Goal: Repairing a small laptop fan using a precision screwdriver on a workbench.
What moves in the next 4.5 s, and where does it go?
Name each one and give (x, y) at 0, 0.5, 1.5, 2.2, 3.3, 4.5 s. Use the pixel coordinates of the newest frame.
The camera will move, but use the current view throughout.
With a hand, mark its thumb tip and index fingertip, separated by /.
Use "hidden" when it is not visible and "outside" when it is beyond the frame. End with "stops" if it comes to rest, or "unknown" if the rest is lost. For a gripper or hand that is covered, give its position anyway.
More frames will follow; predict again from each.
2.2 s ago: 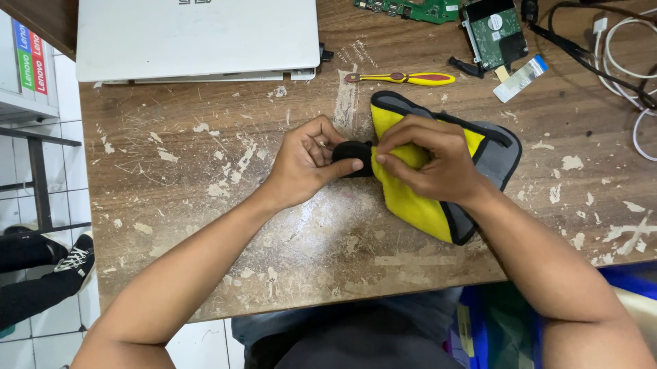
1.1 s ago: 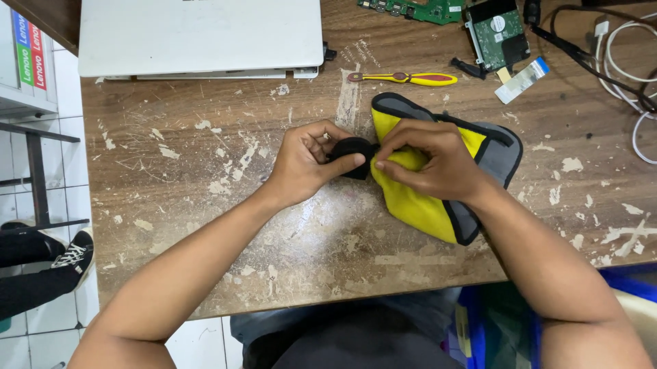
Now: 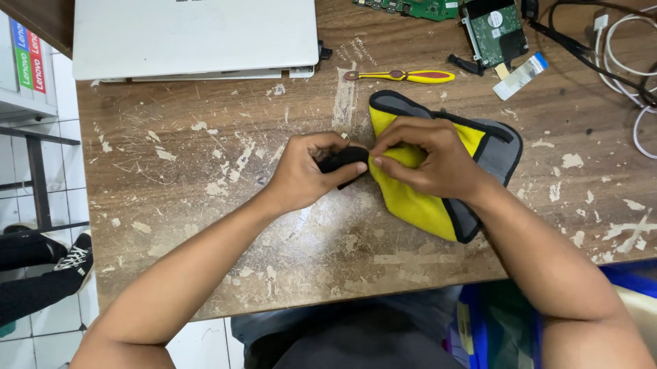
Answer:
small black laptop fan: (346, 164) (349, 162) (351, 165) (351, 162) (357, 163) (357, 137)
left hand: (363, 172)/(360, 158) (365, 169)/(360, 147) (361, 174)/(353, 153) (364, 172)/(356, 158) (334, 166)/(361, 174) (350, 154)/(331, 105)
right hand: (372, 160)/(371, 156) (377, 154)/(378, 151) (379, 165)/(374, 160) (379, 163)/(378, 154) (382, 182)/(372, 178) (387, 164)/(385, 137)

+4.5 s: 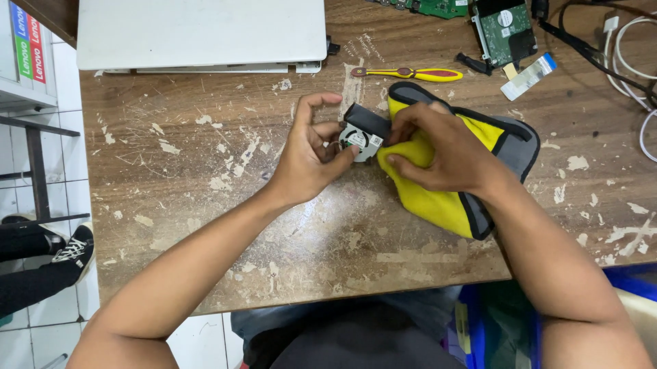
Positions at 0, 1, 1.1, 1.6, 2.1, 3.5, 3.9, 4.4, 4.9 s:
small black laptop fan: (363, 133) (365, 148) (366, 146) (371, 143) (371, 147) (362, 138) (360, 134) (363, 129) (366, 124)
yellow and grey cloth: (457, 161) (455, 160) (455, 160) (446, 166) (444, 170) (448, 167) stops
left hand: (356, 151)/(338, 101) (375, 187)/(379, 117) (370, 186)/(373, 116) (370, 179)/(372, 132) (372, 183)/(377, 137) (370, 174)/(358, 134) (363, 169)/(347, 138) (347, 159)/(352, 133) (361, 154)/(359, 125)
right hand: (393, 161)/(391, 135) (382, 147)/(378, 138) (381, 149)/(376, 141) (378, 155)/(374, 149) (368, 166)/(365, 161) (379, 142)/(379, 136) (374, 157)/(372, 149) (382, 140)/(380, 131) (384, 136)/(383, 127)

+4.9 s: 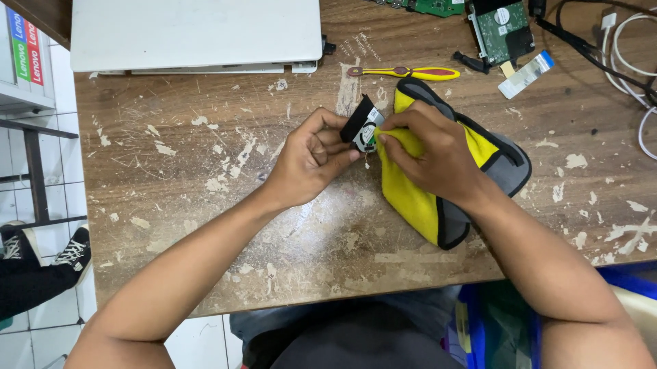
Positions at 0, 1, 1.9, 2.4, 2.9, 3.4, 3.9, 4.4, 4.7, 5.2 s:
small black laptop fan: (363, 124) (369, 132) (369, 137) (361, 125) (361, 124) (372, 128) (369, 127) (372, 135) stops
left hand: (358, 154)/(356, 125) (364, 164)/(360, 141) (362, 161)/(358, 141) (354, 151)/(349, 132) (357, 151)/(350, 132) (366, 160)/(370, 132) (355, 147)/(363, 125) (360, 156)/(368, 133) (364, 163)/(373, 134) (363, 158)/(370, 129)
right hand: (382, 136)/(380, 127) (372, 150)/(372, 142) (395, 122)/(394, 116) (378, 139)/(379, 134) (382, 132)/(382, 126) (373, 148)/(369, 143) (378, 144)/(377, 135) (388, 131)/(389, 121) (377, 149)/(372, 144) (372, 162)/(370, 159)

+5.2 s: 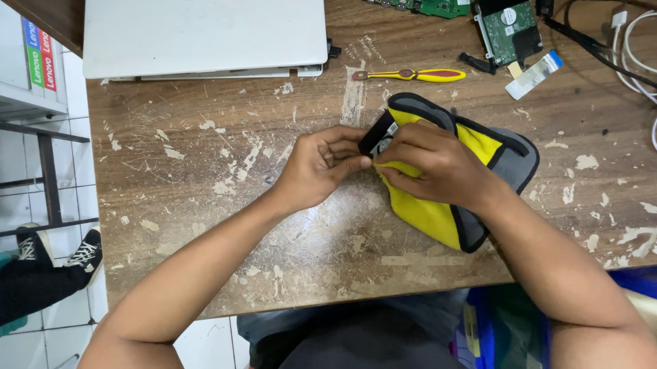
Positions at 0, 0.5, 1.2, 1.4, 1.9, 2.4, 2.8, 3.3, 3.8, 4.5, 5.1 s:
left hand: (369, 161)/(375, 133) (365, 154)/(369, 126) (368, 159)/(371, 131) (361, 153)/(364, 127) (363, 152)/(365, 125) (371, 162)/(374, 135) (364, 157)/(366, 129) (363, 150)/(363, 123) (372, 162)/(375, 131) stops
right hand: (378, 166)/(375, 162) (387, 140)/(389, 131) (396, 128)/(397, 123) (392, 134)/(395, 126) (379, 154)/(378, 145) (379, 153)/(376, 147) (395, 126)/(395, 120) (380, 150)/(379, 144) (374, 155)/(371, 149) (384, 139)/(382, 135) (392, 131)/(391, 125)

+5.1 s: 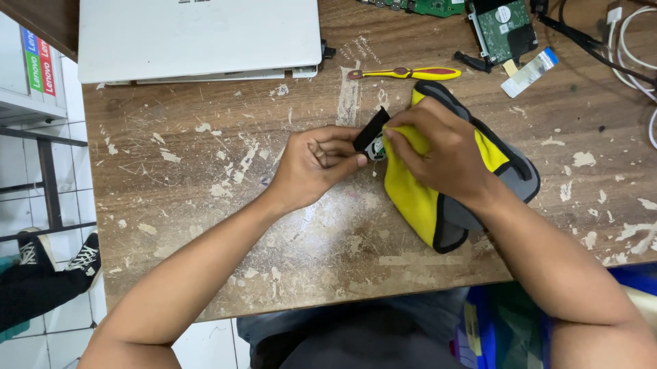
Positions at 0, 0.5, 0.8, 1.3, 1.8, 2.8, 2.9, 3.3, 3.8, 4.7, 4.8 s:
small black laptop fan: (373, 134) (373, 134) (372, 135) (367, 125) (378, 137) (371, 133) (368, 135) (366, 130) (361, 139) (357, 155) (360, 158)
yellow and grey cloth: (456, 166) (451, 169) (458, 166) (455, 169) (451, 173) (466, 161) (466, 162) (476, 160) (462, 167) (452, 174) (454, 175)
left hand: (365, 160)/(366, 130) (366, 162)/(367, 132) (363, 161)/(364, 129) (355, 148)/(357, 121) (365, 162)/(370, 139) (358, 150)/(375, 114) (358, 153)/(377, 114) (345, 150)/(362, 114) (350, 158)/(367, 121) (348, 183)/(372, 129) (354, 186)/(374, 129)
right hand: (388, 131)/(386, 126) (379, 140)/(377, 136) (390, 127)/(389, 122) (381, 143)/(380, 136) (371, 156)/(367, 153) (384, 135)/(378, 129) (385, 137)/(378, 129) (387, 136)/(379, 126) (382, 137)/(377, 129) (381, 137)/(385, 130) (382, 138)/(385, 131)

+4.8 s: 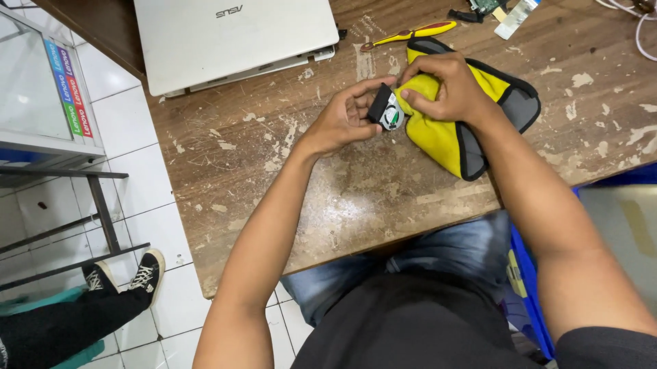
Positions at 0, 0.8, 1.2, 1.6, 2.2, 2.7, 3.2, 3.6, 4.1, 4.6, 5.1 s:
right hand: (400, 91)/(401, 85) (402, 88)/(405, 84) (400, 88)/(404, 82) (394, 90)/(394, 88) (396, 104)/(394, 99) (393, 114)/(393, 110) (394, 120)/(395, 115) (396, 104)/(395, 98) (396, 103)/(393, 96) (396, 95)/(399, 88) (402, 95)/(403, 89)

